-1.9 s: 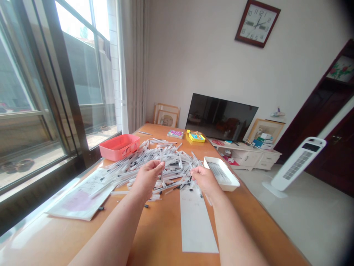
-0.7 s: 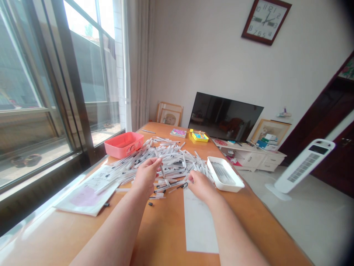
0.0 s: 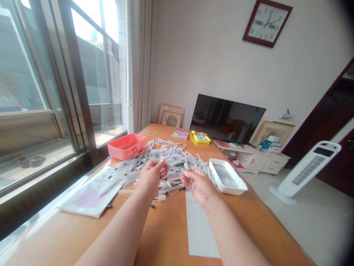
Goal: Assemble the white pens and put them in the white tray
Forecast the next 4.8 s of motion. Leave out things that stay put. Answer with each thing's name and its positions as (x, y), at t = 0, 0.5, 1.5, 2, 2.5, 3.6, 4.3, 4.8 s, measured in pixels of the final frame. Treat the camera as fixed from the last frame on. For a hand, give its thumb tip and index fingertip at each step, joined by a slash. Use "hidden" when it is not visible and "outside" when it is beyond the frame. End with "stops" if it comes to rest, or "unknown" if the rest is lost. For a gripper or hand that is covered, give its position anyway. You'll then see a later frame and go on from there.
white pen: (164, 168) (169, 172) (175, 172) (180, 171) hidden hidden hidden hidden
left hand: (167, 159)/(162, 165) (170, 160)/(165, 166) (173, 162)/(169, 166) (174, 162)/(171, 166) (173, 163)/(170, 164) (171, 163)/(168, 164) (164, 160)/(161, 161) (175, 177)/(177, 177)

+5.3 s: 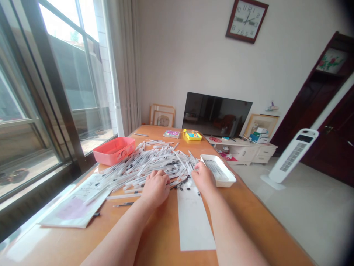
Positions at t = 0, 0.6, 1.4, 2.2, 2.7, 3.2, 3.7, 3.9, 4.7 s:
white pen: (192, 158) (194, 158) (182, 163) (176, 164) (161, 166) (169, 175) stops
thin pen refill: hidden hidden hidden hidden (171, 164) (195, 161) (193, 162) (191, 163) (180, 168)
left hand: (166, 185)/(169, 185) (167, 183)/(168, 185) (173, 188)/(176, 179) (174, 173)/(175, 174) (160, 164)/(161, 162) (170, 176)/(172, 173) (171, 180)/(172, 176) stops
right hand: (196, 172)/(194, 170) (195, 169)/(192, 167) (191, 170)/(186, 167) (185, 166)/(185, 166) (177, 172)/(174, 165) (211, 154)/(207, 153) (208, 155)/(205, 153) (206, 156)/(203, 153) (188, 168)/(183, 165)

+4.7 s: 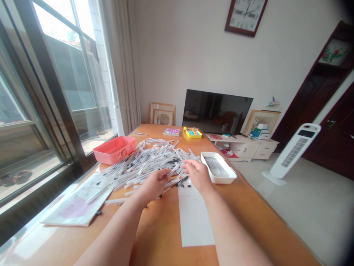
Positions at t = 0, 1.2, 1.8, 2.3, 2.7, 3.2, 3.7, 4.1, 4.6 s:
white pen: (172, 171) (178, 171) (178, 172) (178, 173) (178, 173) (181, 161) (180, 158) stops
left hand: (172, 177)/(174, 175) (173, 178)/(175, 175) (173, 180)/(176, 177) (172, 181)/(175, 179) (173, 180)/(175, 178) (171, 180)/(176, 182) (172, 180)/(176, 179) (171, 179)/(176, 178) (174, 175)/(173, 183)
right hand: (188, 165)/(183, 163) (188, 169)/(187, 167) (186, 169)/(185, 167) (186, 169)/(184, 168) (184, 170)/(184, 168) (183, 166)/(188, 175) stops

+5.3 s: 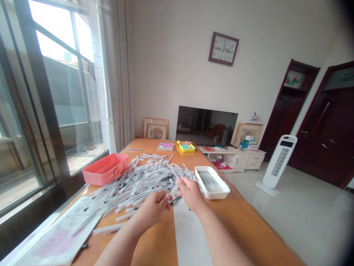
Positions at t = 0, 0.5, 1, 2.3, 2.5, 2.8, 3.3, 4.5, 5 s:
white pen: (175, 174) (176, 174) (177, 174) (156, 194) (155, 193) (156, 194) (155, 194) (159, 187) (160, 186)
left hand: (171, 194)/(171, 205) (173, 193)/(174, 204) (176, 192)/(174, 206) (160, 181)/(159, 188) (158, 181)/(157, 186) (157, 181)/(156, 186) (157, 181)/(155, 186) (156, 180)/(152, 185) (155, 180)/(151, 187)
right hand: (179, 178)/(181, 191) (180, 177)/(182, 190) (181, 176)/(182, 190) (192, 196)/(190, 195) unknown

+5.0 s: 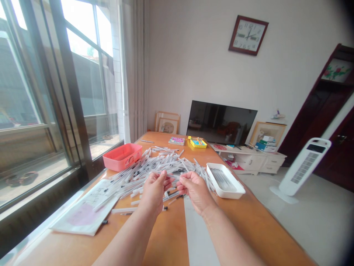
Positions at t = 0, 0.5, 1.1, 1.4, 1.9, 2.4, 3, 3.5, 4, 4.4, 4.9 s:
white pen: (173, 177) (174, 176) (174, 175) (175, 176) (175, 179) (216, 164) (222, 176) hidden hidden hidden hidden
left hand: (169, 170)/(164, 177) (169, 170)/(164, 176) (169, 170)/(165, 175) (170, 171)/(167, 173) (173, 176)/(171, 173) (169, 174)/(167, 172) (165, 173)/(163, 172) (163, 172)/(159, 172) unknown
right hand: (181, 177)/(182, 178) (182, 176)/(183, 177) (181, 176)/(182, 177) (184, 175)/(182, 177) (186, 184)/(186, 185) (223, 173)/(222, 174) (221, 179)/(221, 182) (198, 183)/(194, 182) (187, 196)/(182, 196) (186, 195)/(183, 194) (191, 183)/(187, 179)

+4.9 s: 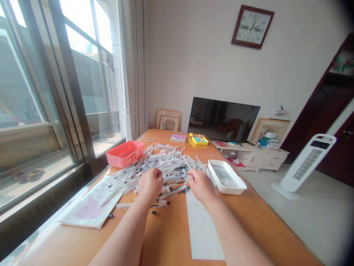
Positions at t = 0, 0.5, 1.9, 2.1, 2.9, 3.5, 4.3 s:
white pen barrel: hidden (171, 170) (168, 172) (167, 172) (163, 172) stops
left hand: (159, 178)/(161, 176) (157, 170)/(157, 169) (170, 175)/(170, 171) (169, 176)/(168, 171) stops
right hand: (193, 179)/(188, 175) (182, 169)/(177, 166) (188, 185)/(184, 186) (182, 193)/(179, 194) (182, 204)/(179, 205) (181, 202)/(175, 202) (184, 178)/(182, 179)

